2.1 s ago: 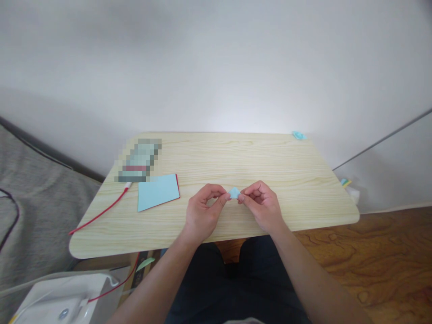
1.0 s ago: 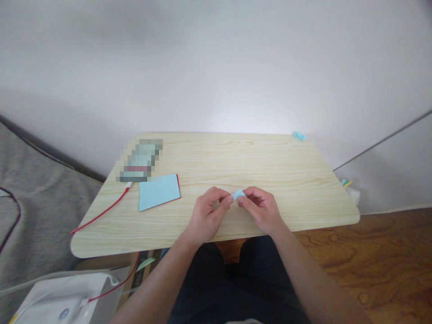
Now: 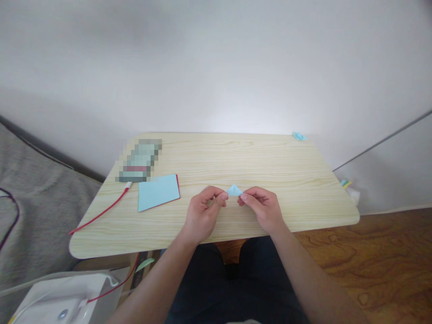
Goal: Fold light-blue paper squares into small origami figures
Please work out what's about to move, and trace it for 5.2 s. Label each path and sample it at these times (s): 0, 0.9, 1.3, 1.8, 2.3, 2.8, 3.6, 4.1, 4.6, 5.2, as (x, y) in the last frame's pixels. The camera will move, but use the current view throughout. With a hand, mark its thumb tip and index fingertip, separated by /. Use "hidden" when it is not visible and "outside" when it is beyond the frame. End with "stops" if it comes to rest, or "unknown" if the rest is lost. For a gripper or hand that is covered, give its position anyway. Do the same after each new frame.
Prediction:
light-blue origami boat: (234, 191) (238, 202) (236, 195) (236, 204) (235, 202) (236, 201) (236, 201) (238, 203) stops
left hand: (227, 195)/(226, 204) (234, 202)/(234, 209) (230, 199)/(230, 206) (234, 201)/(234, 205) (230, 201)/(228, 208) (230, 201)/(230, 209) (230, 202)/(229, 208) (231, 204)/(230, 210) (232, 204)/(231, 207) (234, 208)/(238, 199)
right hand: (243, 196)/(241, 200) (241, 197)/(243, 202) (239, 199)/(237, 200) (239, 205)/(242, 210) (240, 199)/(237, 203) (242, 201)/(237, 203) (240, 201)/(240, 197) (237, 204)/(240, 202) (236, 203)/(235, 206) (237, 205)/(234, 207)

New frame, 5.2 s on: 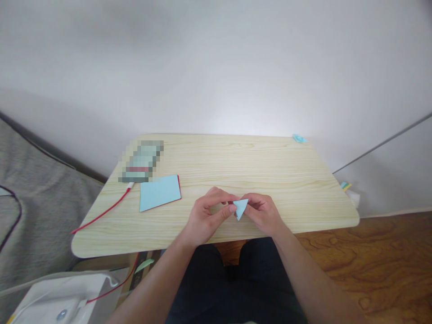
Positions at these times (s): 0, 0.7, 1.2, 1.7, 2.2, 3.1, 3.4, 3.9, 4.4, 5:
light-blue origami boat: (240, 207) (236, 203) (234, 202) (234, 198) (234, 202) (235, 206) (236, 205) (236, 201) stops
left hand: (235, 209)/(239, 200) (231, 201)/(231, 200) (231, 200)/(231, 192) (231, 200)/(229, 197) (233, 201)/(233, 202) (235, 204)/(237, 205) (236, 204)/(237, 205) (234, 200)/(233, 201) (231, 199)/(233, 195) (232, 201)/(233, 198)
right hand: (238, 206)/(234, 208) (243, 204)/(238, 205) (239, 206)/(236, 209) (237, 203)/(236, 204) (237, 202)/(237, 202) (239, 203)/(237, 202) (239, 202)/(238, 202) (243, 198)/(242, 197) (244, 198)/(244, 196) (239, 203)/(241, 202)

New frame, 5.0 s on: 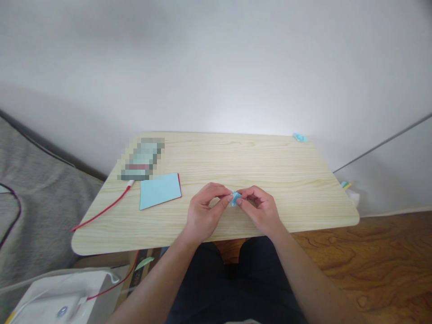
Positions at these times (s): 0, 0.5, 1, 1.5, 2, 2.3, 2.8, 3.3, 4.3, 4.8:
left hand: (232, 200)/(233, 196) (234, 203)/(237, 199) (236, 204)/(238, 198) (233, 202)/(234, 203) (236, 204)/(235, 206) (236, 203)/(236, 203) (235, 204)/(237, 204) (238, 206)/(241, 198) (230, 196)/(228, 194) (230, 197)/(230, 195)
right hand: (239, 202)/(241, 201) (236, 203)/(238, 198) (237, 201)/(237, 199) (239, 198)/(239, 195) (239, 198)/(240, 199) (239, 197)/(239, 197) (239, 198)/(240, 195) (241, 199)/(239, 200) (237, 202)/(237, 200) (238, 200)/(242, 192)

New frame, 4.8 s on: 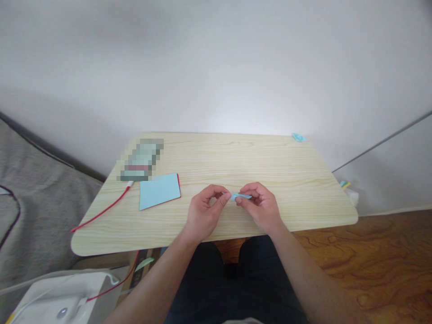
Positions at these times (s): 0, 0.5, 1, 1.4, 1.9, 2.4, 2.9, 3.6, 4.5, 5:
left hand: (229, 197)/(229, 195) (235, 200)/(233, 198) (234, 199)/(233, 200) (234, 199)/(231, 206) (231, 197)/(228, 203) (231, 197)/(230, 204) (229, 196)/(227, 204) (230, 200)/(229, 197) (227, 196)/(227, 196) (226, 195)/(227, 185)
right hand: (238, 200)/(242, 192) (238, 201)/(241, 196) (238, 199)/(238, 197) (240, 198)/(240, 199) (245, 192)/(239, 200) (245, 190)/(241, 200) (236, 201)/(238, 205) (237, 202)/(235, 201) (240, 197)/(239, 201) (242, 195)/(242, 199)

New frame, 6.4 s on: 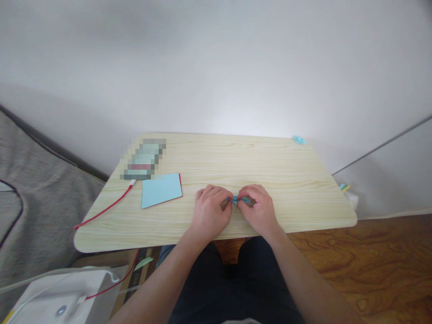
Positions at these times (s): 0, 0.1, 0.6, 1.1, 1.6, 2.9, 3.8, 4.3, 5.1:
light-blue origami boat: (236, 199) (236, 199) (238, 199) (238, 198) (239, 197) (251, 184) (299, 147) (301, 143) (302, 143)
left hand: (228, 202)/(233, 202) (229, 203)/(234, 202) (230, 203)/(234, 200) (231, 203)/(235, 199) (230, 202)/(235, 199) (229, 198)/(233, 192) (232, 200)/(236, 198) stops
right hand: (242, 200)/(238, 200) (242, 200)/(238, 199) (239, 200)/(237, 199) (239, 200)/(237, 198) (251, 199)/(246, 196) (265, 187)/(260, 186) (308, 147)/(306, 148) (310, 144)/(308, 145) (309, 151)/(308, 148)

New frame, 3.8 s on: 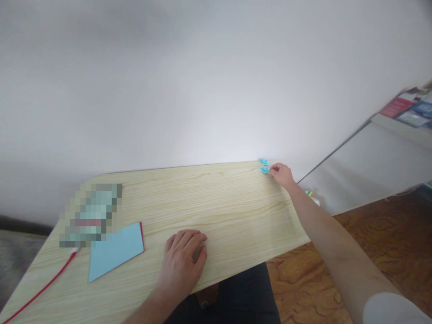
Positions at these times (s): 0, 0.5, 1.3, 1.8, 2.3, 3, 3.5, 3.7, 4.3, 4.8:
light-blue paper square: hidden hidden hidden hidden (119, 250) (122, 248) (123, 249) (123, 250) (183, 266) (189, 265)
left hand: (202, 246)/(207, 242) (202, 245)/(206, 242) (202, 245)/(205, 243) (199, 251)/(205, 247) (158, 282)/(167, 270) (123, 271)/(131, 259) (127, 265)/(130, 262) (128, 265)/(130, 261) (182, 285)/(192, 276) (192, 286)/(200, 280)
right hand: (272, 170)/(270, 171) (274, 166)/(272, 166) (273, 175)/(272, 171) (217, 226)/(214, 223) (183, 259)/(180, 255) (175, 263)/(169, 261) (167, 259)/(163, 256) (169, 257)/(164, 255) (208, 267)/(195, 269) (213, 273)/(206, 275)

